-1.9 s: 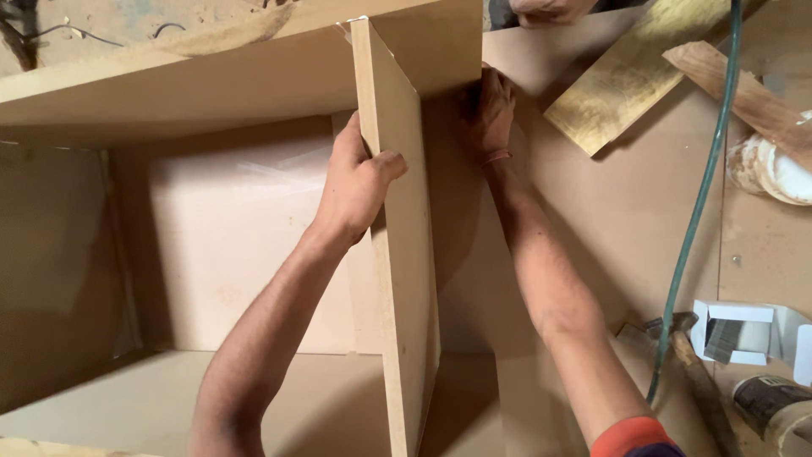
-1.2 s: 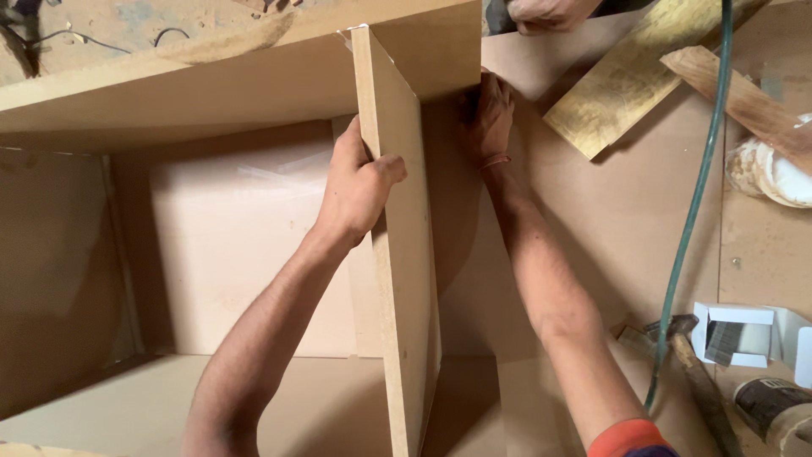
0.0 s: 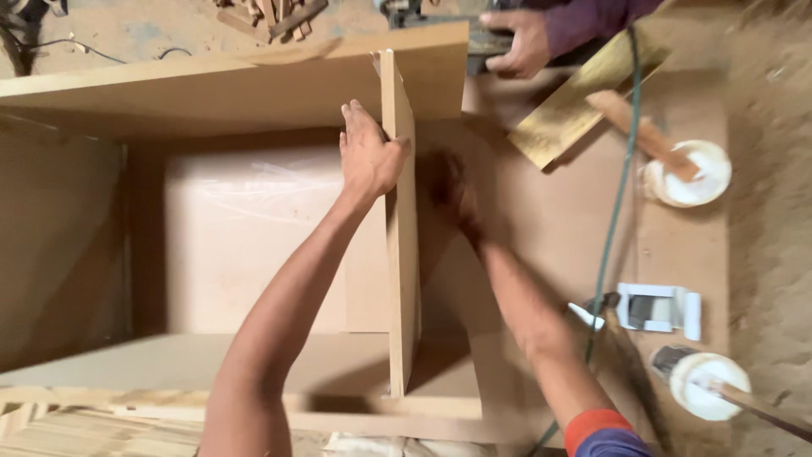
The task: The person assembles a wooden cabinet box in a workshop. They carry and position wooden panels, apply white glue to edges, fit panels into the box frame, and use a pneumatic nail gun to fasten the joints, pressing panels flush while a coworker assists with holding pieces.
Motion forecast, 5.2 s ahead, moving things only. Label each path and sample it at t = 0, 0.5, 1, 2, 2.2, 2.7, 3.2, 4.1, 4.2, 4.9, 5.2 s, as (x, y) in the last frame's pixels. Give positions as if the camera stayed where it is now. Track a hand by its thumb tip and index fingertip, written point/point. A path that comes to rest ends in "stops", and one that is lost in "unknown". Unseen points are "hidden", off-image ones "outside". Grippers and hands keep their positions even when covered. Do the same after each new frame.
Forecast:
wooden glue spreader stick: (765, 410) (765, 410) (765, 410) (765, 410) (765, 410) (765, 410) (765, 410) (702, 417) (695, 427) outside outside
left hand: (404, 136)/(349, 97) (408, 294)/(394, 247) (382, 395)/(403, 382) (299, 333)/(296, 331) (290, 333)/(296, 327) (285, 331)/(288, 306) (289, 316)/(288, 311) (277, 316)/(275, 314) (277, 315)/(274, 313) (294, 316)/(288, 313) (249, 369)/(252, 360)
right hand: (428, 173)/(428, 146) (458, 302)/(453, 278) (475, 338)/(472, 316) (468, 370)/(461, 351) (471, 364)/(463, 348) (470, 369)/(467, 353) (761, 413)/(788, 392) (702, 437)/(705, 429) (692, 436)/(692, 417) outside outside

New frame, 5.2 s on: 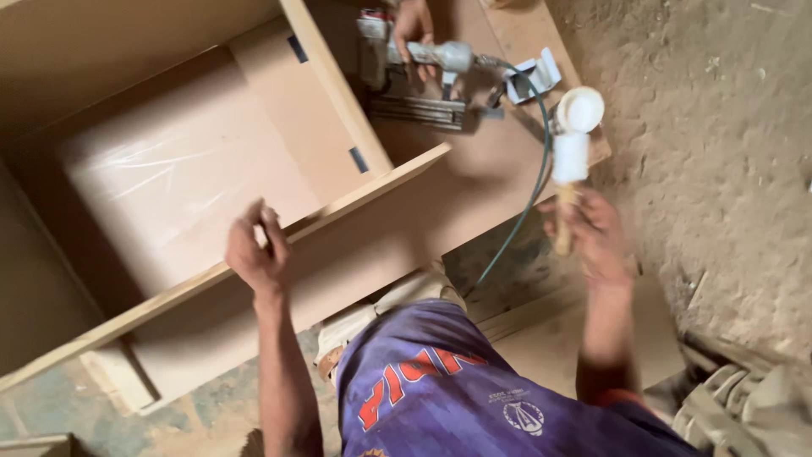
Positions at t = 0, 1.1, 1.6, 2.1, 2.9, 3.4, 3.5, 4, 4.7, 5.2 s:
wooden glue spreader stick: (567, 192) (257, 289) (160, 338) (454, 168) (461, 150) (423, 192) (439, 166) (397, 195) (345, 212) (305, 243)
left hand: (264, 208)/(261, 203) (226, 343)/(229, 336) (186, 347)/(190, 344) (262, 310)/(266, 307) (288, 292)/(289, 287) (286, 294)/(287, 287) (284, 295)/(285, 289) (268, 305)/(269, 298) (269, 314)/(271, 304) (231, 338)/(229, 332)
right hand: (567, 208)/(564, 192) (322, 294)/(295, 276) (232, 359)/(207, 316) (469, 199)/(471, 164) (494, 187)/(475, 153) (475, 220)/(445, 192) (476, 205)/(451, 178) (442, 221)/(418, 194) (394, 237)/(369, 214) (364, 262)/(341, 237)

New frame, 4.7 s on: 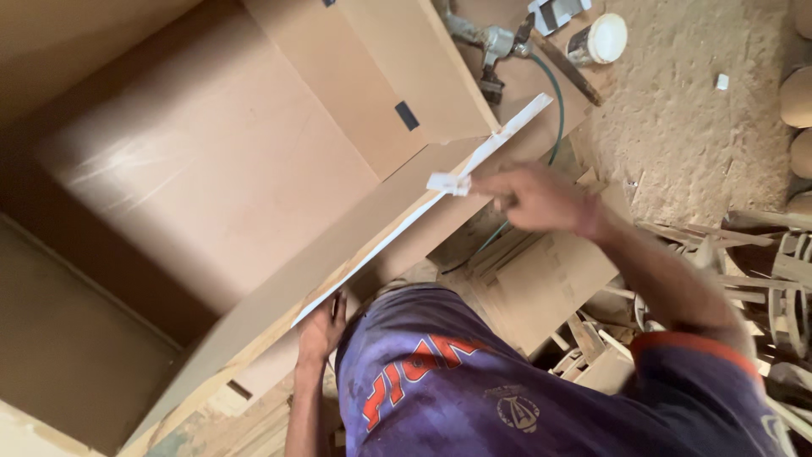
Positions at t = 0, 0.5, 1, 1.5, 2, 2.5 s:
wooden glue spreader stick: (476, 187) (450, 223) (438, 244) (429, 225) (427, 209) (400, 217)
left hand: (342, 297)/(337, 286) (298, 328)/(290, 322) (253, 363)/(247, 362) (255, 359)/(249, 345) (253, 359)/(255, 345) (270, 361)/(272, 346)
right hand: (504, 200)/(474, 181) (486, 232)/(455, 211) (468, 250)/(441, 232) (453, 243)/(428, 224) (435, 229)/(419, 214) (410, 243)/(394, 223)

